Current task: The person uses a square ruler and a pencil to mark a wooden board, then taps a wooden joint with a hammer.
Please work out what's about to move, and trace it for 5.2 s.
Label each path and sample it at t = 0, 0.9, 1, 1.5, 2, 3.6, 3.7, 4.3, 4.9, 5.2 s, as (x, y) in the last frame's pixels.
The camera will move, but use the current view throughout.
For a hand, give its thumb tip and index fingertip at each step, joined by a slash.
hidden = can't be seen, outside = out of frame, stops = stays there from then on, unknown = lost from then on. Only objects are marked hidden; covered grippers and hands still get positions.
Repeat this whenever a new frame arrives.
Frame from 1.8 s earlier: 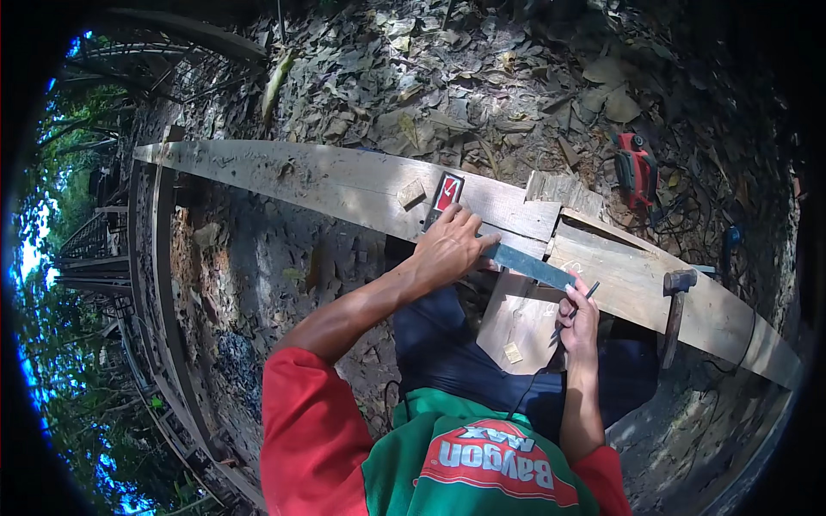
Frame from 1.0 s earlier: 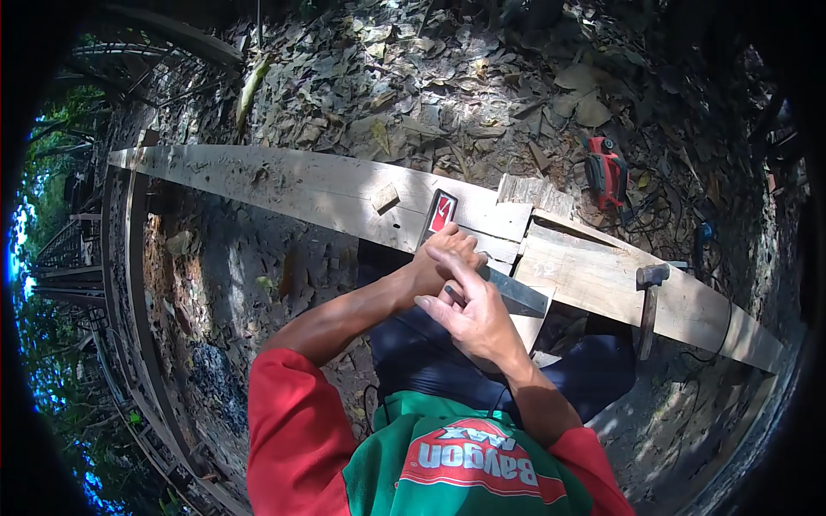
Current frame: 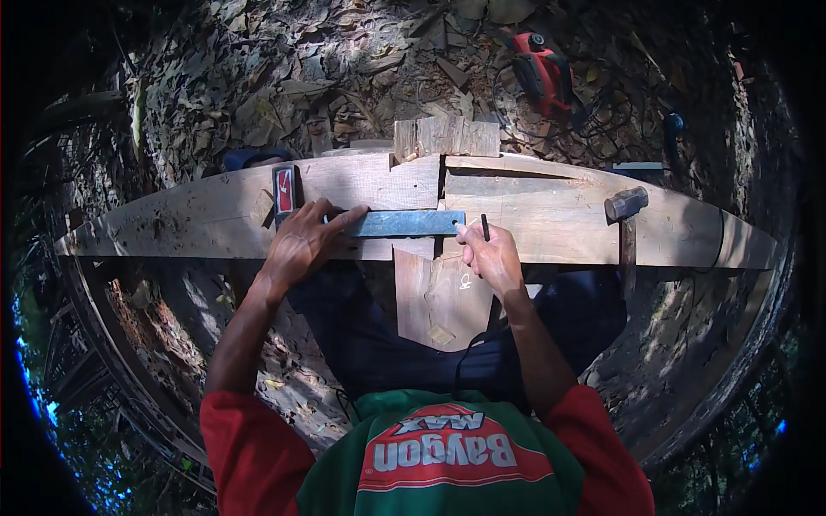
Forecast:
black pencil: (487, 233) (488, 236) (486, 235) (484, 233) (485, 231) (484, 257) (485, 256) (486, 257) (489, 227) (483, 210)
right hand: (462, 227)/(459, 243) (465, 230)/(462, 246) (462, 229)/(463, 245) (463, 227)/(460, 243) (463, 225)/(460, 242) (474, 245)/(476, 227) (475, 245)/(476, 227) (477, 245)/(478, 227) (461, 223)/(462, 211) (452, 208)/(450, 202)

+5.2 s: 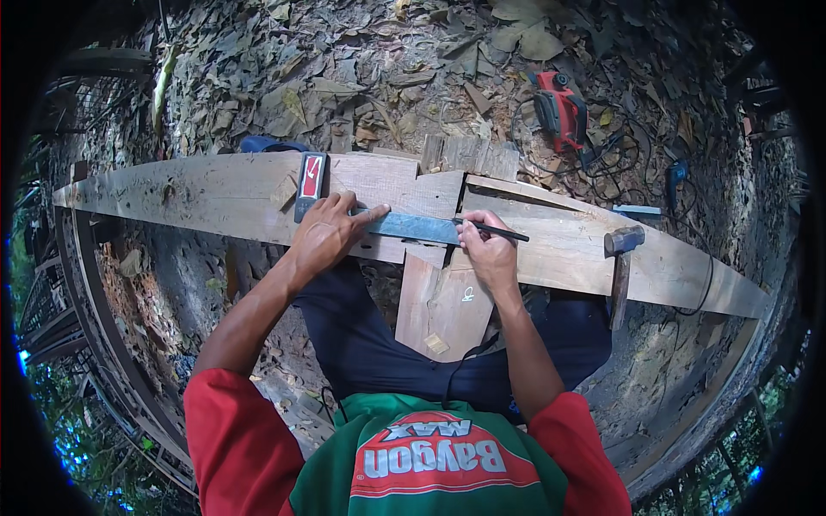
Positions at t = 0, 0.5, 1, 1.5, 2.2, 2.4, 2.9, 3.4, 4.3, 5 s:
metal try square with red-labeled handle: (388, 224) (389, 224) (389, 223) (394, 220) (411, 357) (411, 347) (422, 339) (418, 324) (403, 235) (409, 225)
black pencil: (492, 230) (489, 230) (489, 228) (518, 284) (479, 329) (487, 330) (502, 336) (512, 329) (513, 259) (520, 253)
right hand: (464, 224)/(462, 218) (461, 225)/(461, 219) (462, 224)/(461, 217) (502, 267)/(488, 270) (467, 341)/(478, 336) (471, 341)/(484, 335) (484, 331)/(483, 338) (494, 323)/(490, 326) (495, 250)/(484, 259) (501, 244)/(488, 254)

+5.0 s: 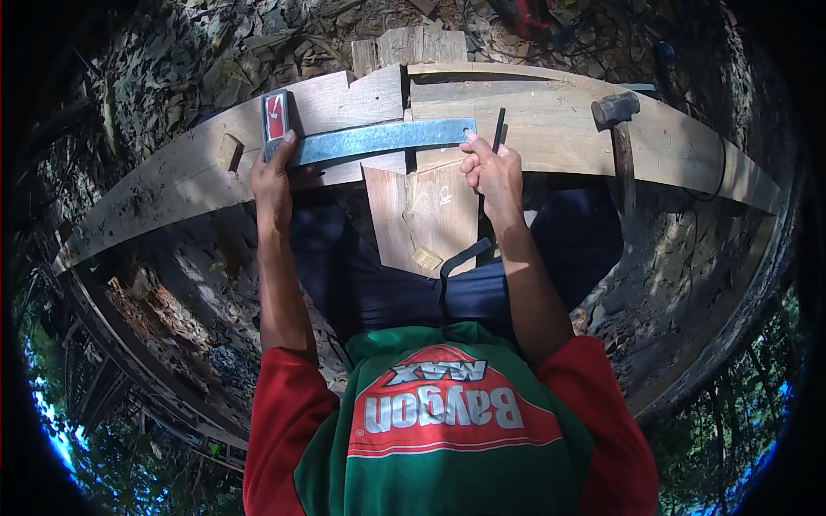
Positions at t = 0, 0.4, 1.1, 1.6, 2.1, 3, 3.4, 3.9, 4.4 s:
metal try square with red-labeled handle: (363, 139) (363, 139) (363, 138) (369, 167) (370, 166) (365, 167) (366, 166) (366, 166) (339, 175)
black pencil: (497, 141) (497, 140) (497, 140) (494, 164) (493, 163) (481, 137) (479, 137) (477, 137) (491, 187)
left hand: (288, 134)/(293, 135) (290, 131)/(296, 134) (292, 132)/(296, 135) (296, 160)/(298, 163) (297, 157)/(300, 159) (298, 157)/(302, 158) (300, 156)/(302, 158) (299, 157)/(301, 159) (263, 174)/(269, 169)
right hand: (472, 135)/(462, 149) (470, 132)/(463, 146) (472, 134)/(463, 147) (470, 163)/(467, 181) (471, 162)/(469, 183) (449, 146)/(447, 139) (449, 145)/(446, 139) (450, 145)/(446, 140) (469, 174)/(462, 156)

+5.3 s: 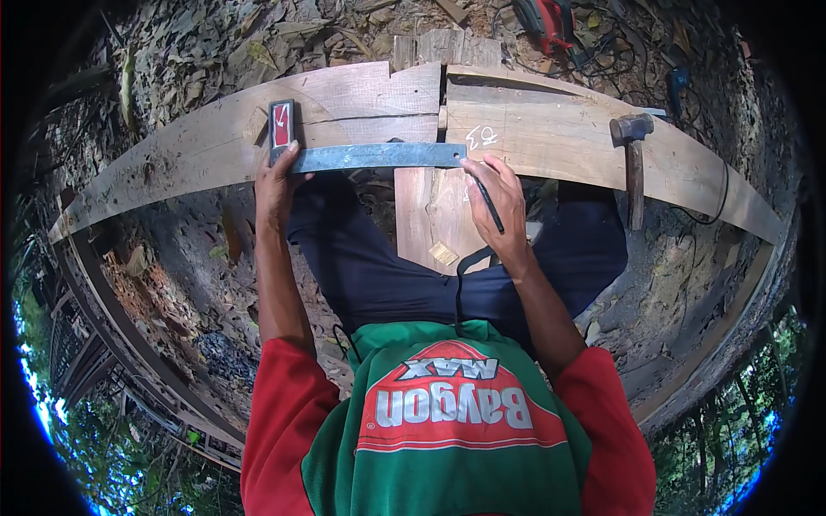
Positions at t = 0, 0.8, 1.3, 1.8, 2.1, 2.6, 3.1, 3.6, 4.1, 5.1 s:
metal try square with red-labeled handle: (363, 156) (362, 157) (363, 156) (361, 156) (362, 156) (361, 158) (397, 155) (421, 137) (428, 133) (421, 136)
black pencil: (488, 201) (531, 146) (478, 139) (475, 139) (475, 137) (500, 184) (429, 206) (447, 179) (415, 218) (405, 218)
left hand: (294, 145)/(294, 141) (293, 145)/(294, 142) (294, 145)/(294, 140) (295, 145)/(294, 140) (295, 144)/(294, 139) (285, 153)/(297, 152) (394, 225)/(409, 218) (400, 165)/(383, 146) (438, 144)/(407, 98) (421, 137)/(403, 100)
right hand: (472, 184)/(467, 162) (502, 139)/(498, 134) (451, 144)/(447, 140) (451, 143)/(446, 139) (451, 142)/(446, 138) (479, 168)/(465, 184) (412, 216)/(409, 217) (425, 187)/(430, 191) (415, 227)/(414, 192) (411, 229)/(408, 196)

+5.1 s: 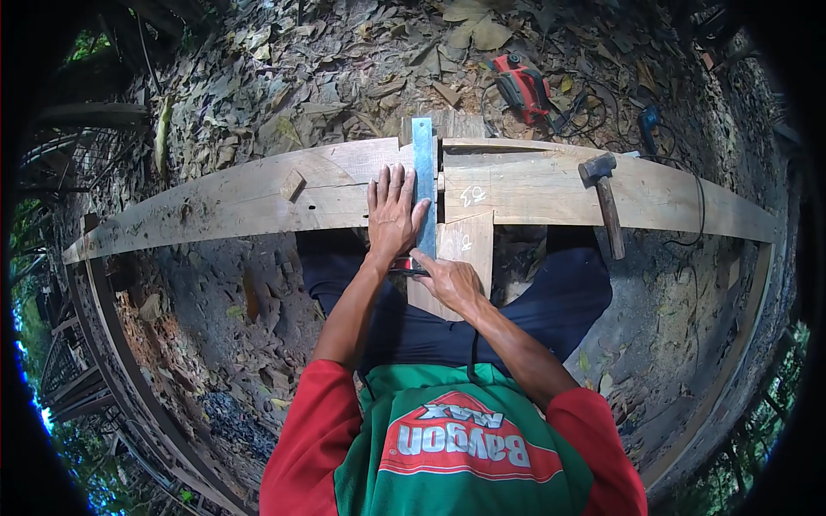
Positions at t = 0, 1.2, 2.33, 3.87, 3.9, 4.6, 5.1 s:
metal try square with red-labeled handle: (426, 201) (425, 202) (427, 204) (425, 199) (427, 199) (438, 214) (446, 229)
black pencil: (414, 273) (414, 273) (469, 247) (417, 271) (418, 269) hidden hidden
right hand: (420, 282)/(417, 254) (418, 282)/(414, 253) (451, 242)/(451, 235) (435, 268)/(434, 248) (428, 275)/(428, 254) (434, 287)/(430, 261) (437, 308)/(435, 281)

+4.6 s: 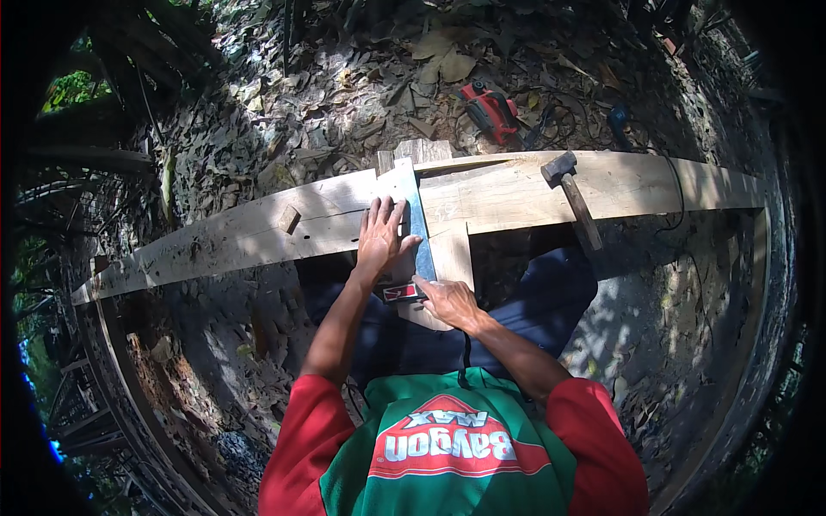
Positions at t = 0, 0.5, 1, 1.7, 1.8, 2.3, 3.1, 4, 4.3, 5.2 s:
metal try square with red-labeled handle: (418, 233) (427, 247) (428, 244) (424, 260) (431, 264) (438, 143) (424, 166) (418, 173) stops
black pencil: hidden hidden hidden hidden hidden (457, 76) (429, 105) (421, 112) stops
left hand: (418, 239)/(400, 200) (433, 244)/(420, 204) (436, 242)/(424, 200) (412, 243)/(423, 222) (412, 250)/(426, 231) (435, 180)/(432, 180) (430, 242)/(418, 205) stops
right hand: (423, 302)/(416, 278) (428, 322)/(422, 295) (427, 319)/(424, 294) (429, 339)/(422, 310) (435, 342)/(427, 313) (435, 88)/(435, 92) (411, 116)/(414, 124) (405, 124)/(407, 132) stops

